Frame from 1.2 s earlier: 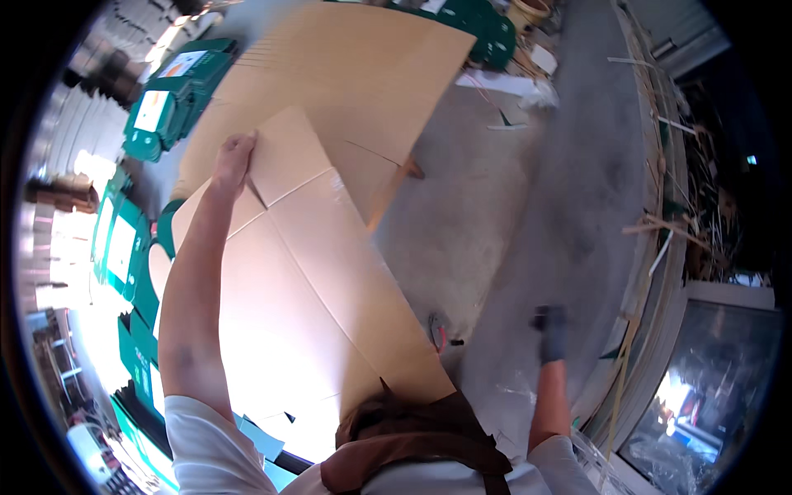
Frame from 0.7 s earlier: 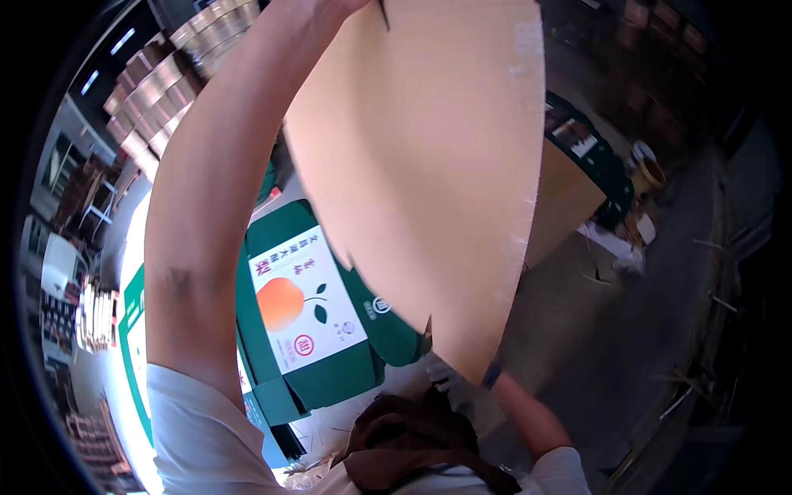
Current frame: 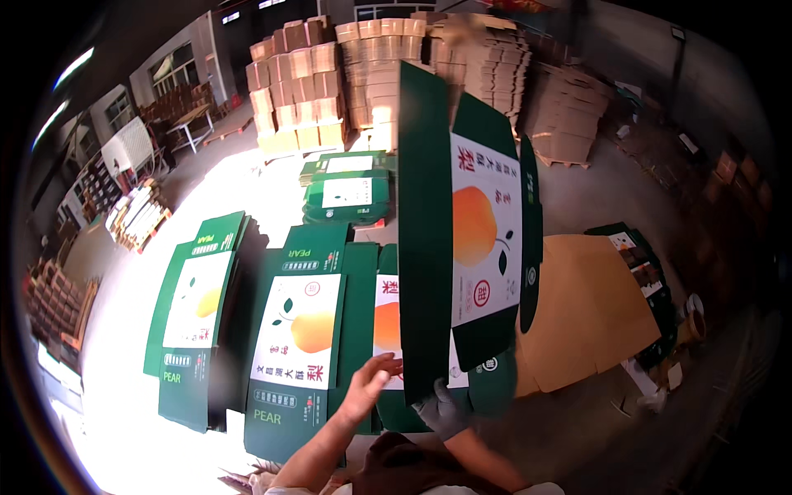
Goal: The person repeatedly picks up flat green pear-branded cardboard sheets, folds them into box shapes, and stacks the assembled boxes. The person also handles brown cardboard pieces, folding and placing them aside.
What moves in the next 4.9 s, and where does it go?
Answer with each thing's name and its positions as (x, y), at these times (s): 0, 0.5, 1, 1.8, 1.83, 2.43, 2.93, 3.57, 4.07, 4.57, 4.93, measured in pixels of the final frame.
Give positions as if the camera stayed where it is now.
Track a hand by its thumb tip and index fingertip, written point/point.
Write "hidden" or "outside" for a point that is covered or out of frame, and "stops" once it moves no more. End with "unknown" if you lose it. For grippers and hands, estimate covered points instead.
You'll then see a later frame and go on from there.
green pear-printed cardboard sheet with brown back: (470, 235) (439, 306) (424, 312) (386, 337) stops
left hand: (380, 361)/(388, 347) (373, 372)/(367, 375) (375, 401)/(369, 396) (350, 414)/(338, 399) (351, 414)/(339, 398) (352, 417)/(342, 392) stops
right hand: (442, 378)/(427, 367) (420, 416)/(420, 429) (405, 249)/(415, 240) (391, 255)/(396, 247) (391, 254)/(396, 246) stops

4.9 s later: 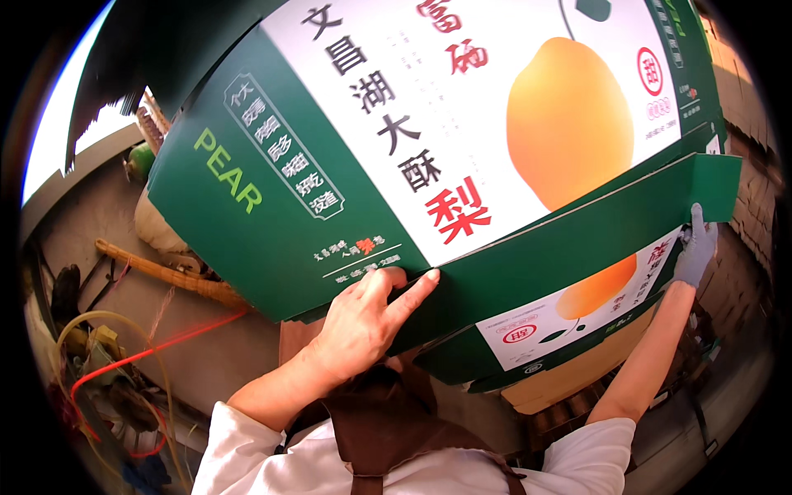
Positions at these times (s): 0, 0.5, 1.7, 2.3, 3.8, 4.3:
green pear-printed cardboard sheet with brown back: (582, 285) (613, 268) (608, 268) (587, 276) (610, 265) (616, 261)
left hand: (396, 307)/(433, 274) (392, 304)/(413, 275) (385, 303)/(413, 275) (389, 310)/(427, 277) (386, 294)/(408, 264) (376, 307)/(399, 279)
right hand: (697, 204)/(697, 202) (682, 198)/(695, 194) (675, 189)/(687, 185) (680, 185)/(688, 184) (511, 170)/(553, 117) (633, 93)/(661, 75)

